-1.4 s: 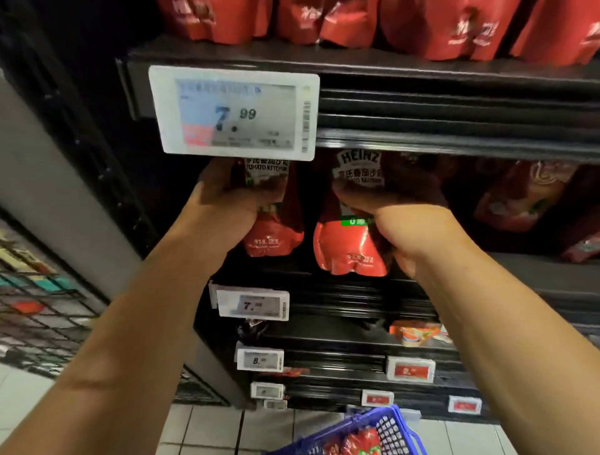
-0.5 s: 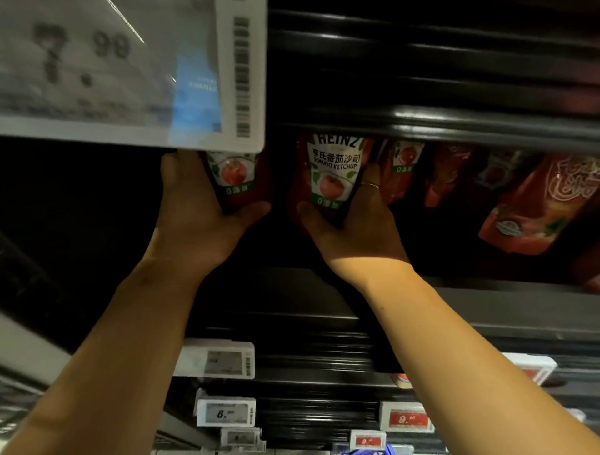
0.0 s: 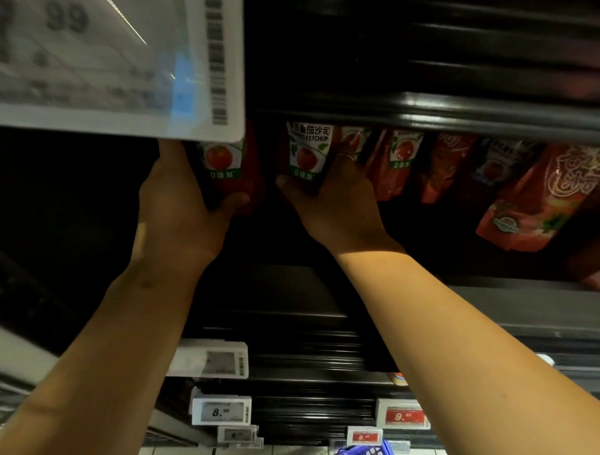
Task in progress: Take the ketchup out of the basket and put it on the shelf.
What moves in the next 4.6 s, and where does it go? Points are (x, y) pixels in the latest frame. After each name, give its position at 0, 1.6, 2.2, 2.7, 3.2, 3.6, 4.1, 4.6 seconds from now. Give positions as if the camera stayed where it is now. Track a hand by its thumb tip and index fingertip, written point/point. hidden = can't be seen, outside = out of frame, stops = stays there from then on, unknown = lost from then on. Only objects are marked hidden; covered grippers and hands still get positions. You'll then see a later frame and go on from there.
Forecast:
left hand: (245, 195)/(190, 128) (243, 218)/(221, 197) outside outside outside outside outside outside
right hand: (280, 177)/(317, 147) (386, 274)/(406, 275) outside outside outside outside outside outside

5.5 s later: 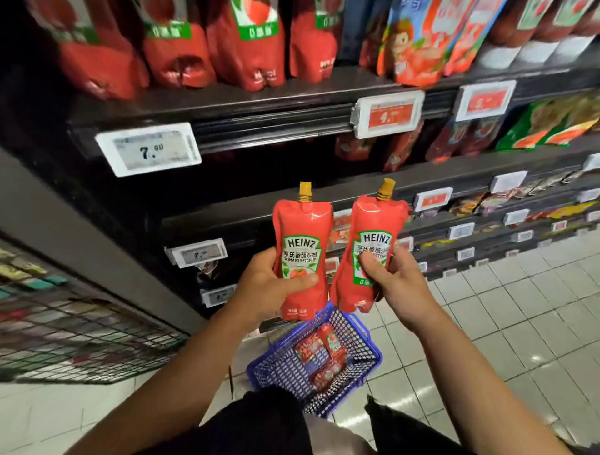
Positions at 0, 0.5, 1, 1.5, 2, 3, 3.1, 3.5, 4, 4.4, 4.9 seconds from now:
red Heinz ketchup pouch: (302, 257) (269, 214) (265, 151) (267, 148) (261, 147) (265, 145) stops
red Heinz ketchup pouch: (370, 253) (337, 208) (335, 180) (322, 160) (301, 145) (302, 139) stops
left hand: (319, 281)/(308, 255) (288, 226)/(272, 200) (285, 147)/(258, 129) (282, 168)/(252, 132) (276, 161)/(236, 132) (243, 150)/(180, 142) (232, 150)/(151, 154) (248, 137)/(195, 152) (229, 156)/(216, 154) (217, 170)/(178, 156) (283, 268)/(286, 257)
right hand: (362, 254)/(359, 248) (329, 195)/(324, 197) (332, 166)/(332, 173) (314, 135)/(321, 132) (303, 128)/(311, 111) (275, 150)/(312, 125) (268, 148)/(315, 118) (257, 148)/(301, 119) (261, 146)/(307, 121) (285, 175)/(304, 158) (376, 275)/(377, 265)

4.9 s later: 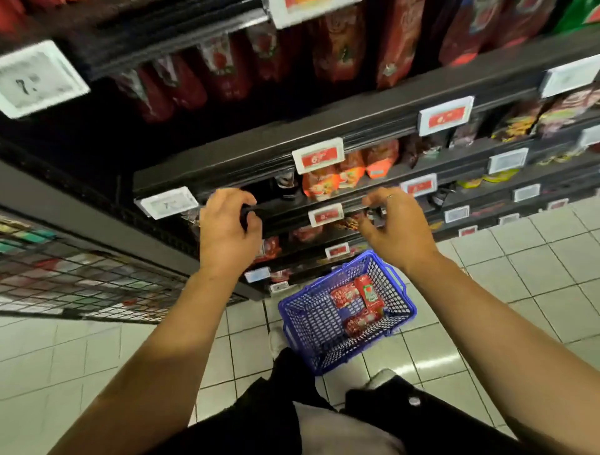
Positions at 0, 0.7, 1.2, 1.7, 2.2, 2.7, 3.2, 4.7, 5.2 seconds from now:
red Heinz ketchup pouch: (344, 295) (344, 295) (344, 295) (353, 293) (342, 311) (353, 291) (360, 269) (174, 169) (143, 129)
red Heinz ketchup pouch: (363, 321) (363, 321) (363, 321) (368, 315) (348, 326) (376, 317) (410, 283) (241, 153) (208, 124)
left hand: (251, 216)/(254, 203) (329, 316)/(333, 313) (338, 308)/(342, 299) (350, 312)/(351, 286) (337, 315)/(339, 316) (356, 307)/(357, 300) (375, 292)/(366, 276) (193, 168)/(175, 148) (152, 125)/(148, 113)
right hand: (363, 220)/(366, 208) (385, 325)/(384, 328) (350, 323)/(355, 327) (353, 313)/(376, 318) (350, 317)/(352, 318) (362, 314)/(368, 310) (396, 291)/(400, 275) (227, 124)/(227, 135) (198, 106)/(210, 128)

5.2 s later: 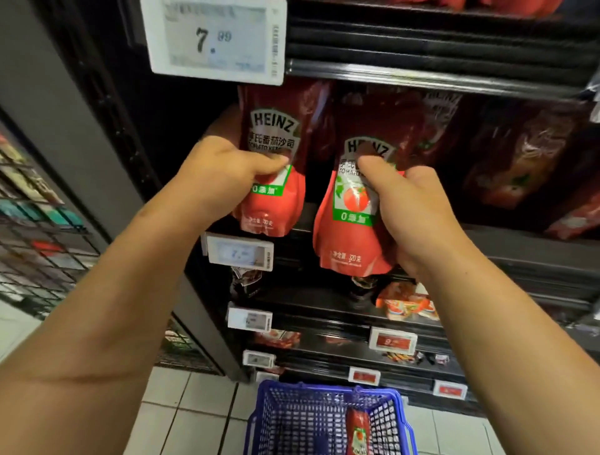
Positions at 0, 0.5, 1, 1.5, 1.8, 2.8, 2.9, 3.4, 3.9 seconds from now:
red Heinz ketchup pouch: (274, 158) (263, 149) (254, 128) (253, 131) (253, 131) (259, 135) (259, 136) (258, 131) (258, 139)
red Heinz ketchup pouch: (361, 188) (349, 177) (352, 180) (352, 222) (378, 197) (338, 147) (344, 148) (314, 130) (310, 137)
left hand: (282, 157)/(286, 144) (295, 156)/(249, 112) (285, 157)/(226, 105) (307, 229)/(308, 199) (253, 204)/(268, 181) (292, 171)/(234, 129) (288, 173)/(235, 130) (286, 165)/(231, 127) (277, 175)/(232, 142)
right hand: (355, 163)/(352, 192) (338, 137)/(346, 154) (350, 148)/(349, 164) (352, 191)/(336, 204) (380, 159)/(375, 176) (318, 179)/(349, 141) (326, 186)/(353, 157) (306, 160)/(335, 129) (308, 172)/(336, 152)

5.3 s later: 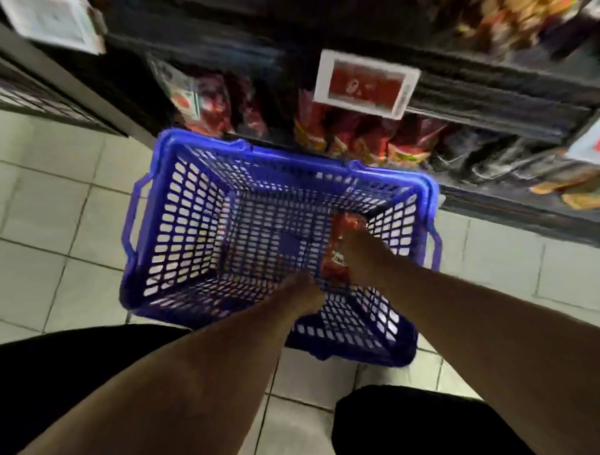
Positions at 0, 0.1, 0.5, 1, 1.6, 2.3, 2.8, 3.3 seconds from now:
red Heinz ketchup pouch: (341, 249) (332, 253) (323, 253) hidden hidden hidden hidden hidden
left hand: (317, 291)/(307, 276) (325, 282)/(319, 270) (337, 264)/(327, 256) unknown

